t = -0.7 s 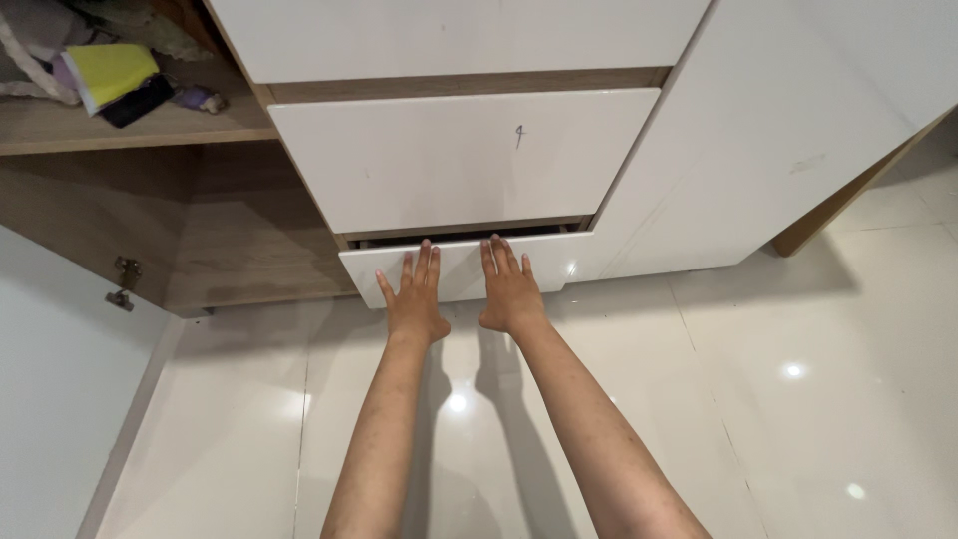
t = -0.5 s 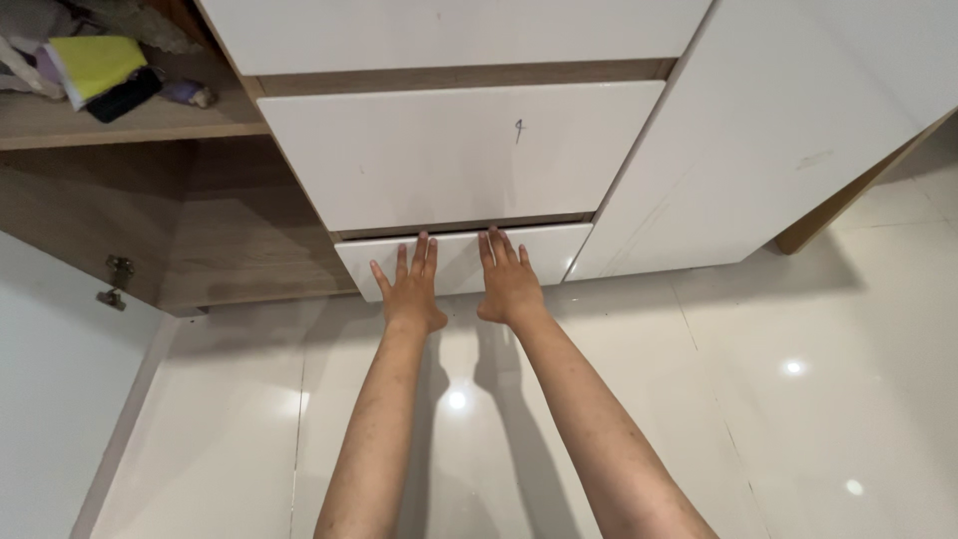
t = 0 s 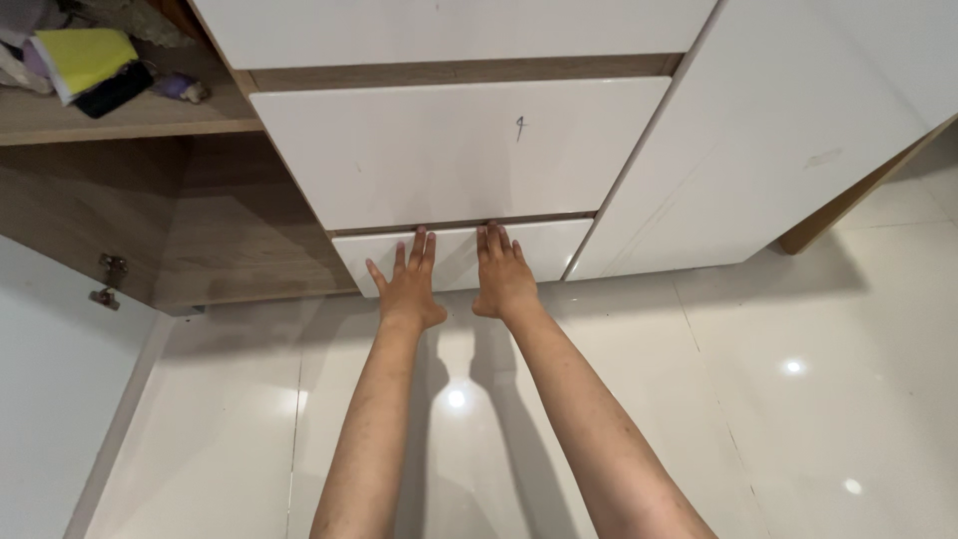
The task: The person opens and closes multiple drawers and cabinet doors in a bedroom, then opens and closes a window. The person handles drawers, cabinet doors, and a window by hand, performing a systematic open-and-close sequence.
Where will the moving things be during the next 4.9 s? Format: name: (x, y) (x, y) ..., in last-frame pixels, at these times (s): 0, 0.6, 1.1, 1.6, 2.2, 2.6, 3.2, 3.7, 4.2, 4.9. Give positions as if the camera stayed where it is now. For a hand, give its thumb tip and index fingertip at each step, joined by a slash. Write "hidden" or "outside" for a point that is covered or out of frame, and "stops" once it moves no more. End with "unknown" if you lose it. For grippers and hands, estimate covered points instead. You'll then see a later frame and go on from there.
short white drawer: (460, 258) (445, 287) stops
white cabinet door: (54, 382) (54, 382) (54, 382) (54, 382) outside outside outside outside outside outside
left hand: (429, 317)/(430, 233) (311, 367)/(296, 316) outside unknown
right hand: (484, 302)/(485, 226) (488, 318)/(493, 235) (468, 355)/(468, 306) outside/(30, 526) outside outside outside outside outside unknown

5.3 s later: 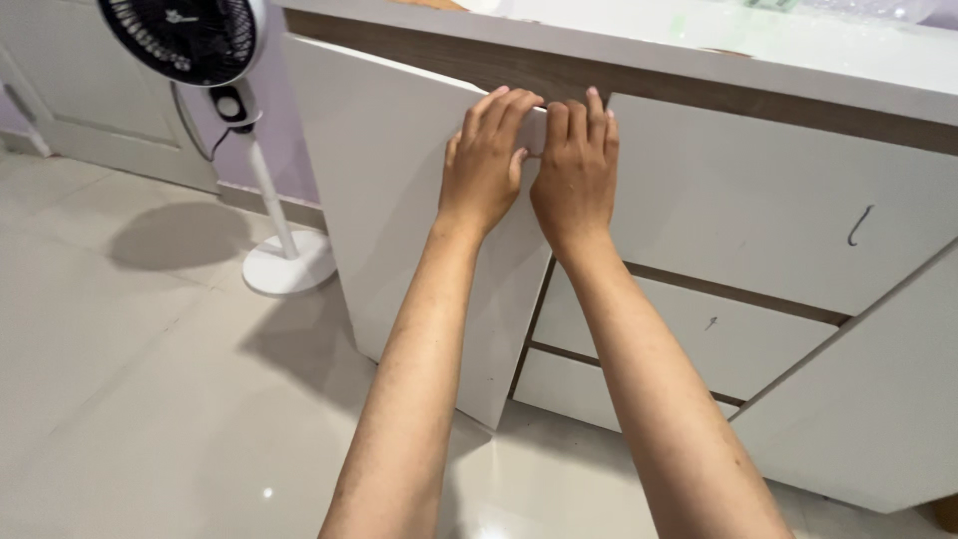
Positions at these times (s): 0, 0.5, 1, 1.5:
white cabinet door: (419, 232) (425, 202) (467, 161) (470, 145)
left hand: (522, 153)/(536, 99) (522, 147)/(548, 78) (550, 154)/(572, 79) (524, 169)/(552, 98)
right hand: (550, 149)/(554, 108) (570, 156)/(572, 82) (582, 158)/(591, 87) (620, 186)/(605, 106)

